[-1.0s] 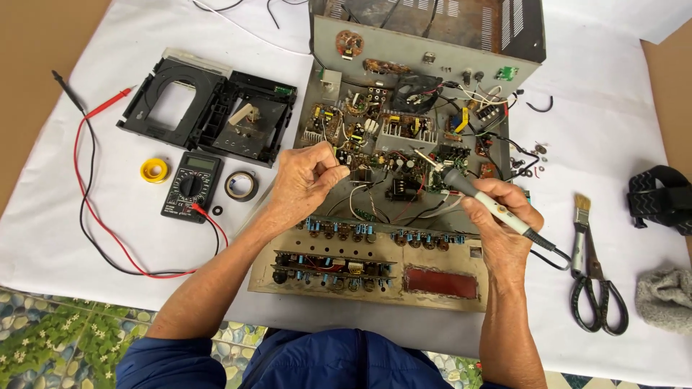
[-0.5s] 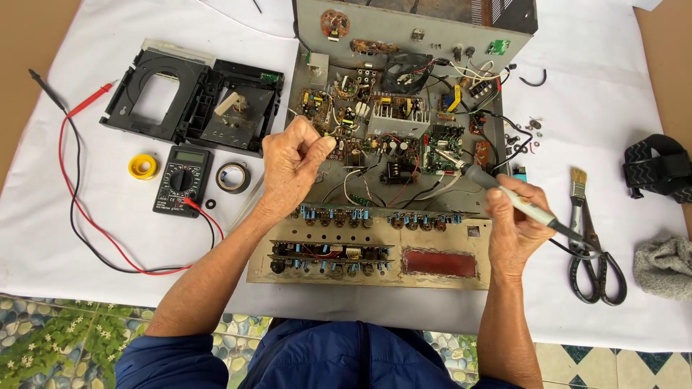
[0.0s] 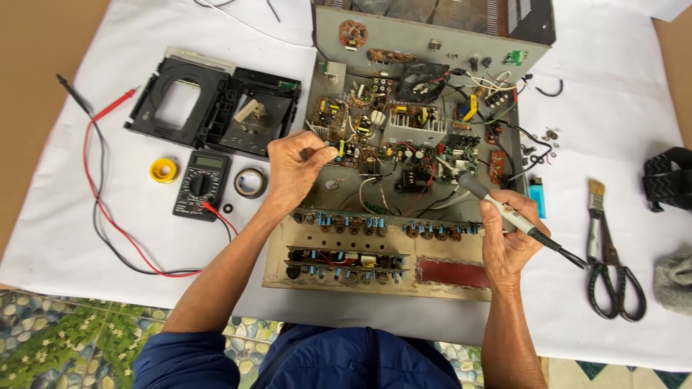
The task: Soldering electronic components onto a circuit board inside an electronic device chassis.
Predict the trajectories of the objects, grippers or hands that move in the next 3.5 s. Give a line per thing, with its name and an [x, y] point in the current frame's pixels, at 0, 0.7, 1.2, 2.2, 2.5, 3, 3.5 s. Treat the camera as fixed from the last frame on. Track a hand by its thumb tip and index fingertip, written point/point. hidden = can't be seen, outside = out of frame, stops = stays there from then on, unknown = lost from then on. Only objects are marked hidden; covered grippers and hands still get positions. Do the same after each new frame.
grey and white soldering iron: [494, 202] [386, 193] [383, 201] [365, 197] stops
thin piece of solder wire: [322, 138] [322, 145] [323, 148] [322, 142] [316, 143] [311, 134] [308, 129]
left hand: [340, 149]/[329, 158] [329, 145]/[315, 157] [333, 149]/[318, 160] [334, 152]/[322, 160] [327, 150]/[319, 158] [321, 140]/[309, 152] [320, 132]/[310, 143]
right hand: [487, 198]/[495, 196] [370, 196]/[373, 182] [361, 198]/[366, 187] [356, 202]/[349, 190] [354, 206]/[349, 192] [347, 199]/[355, 188] [348, 201]/[356, 200]

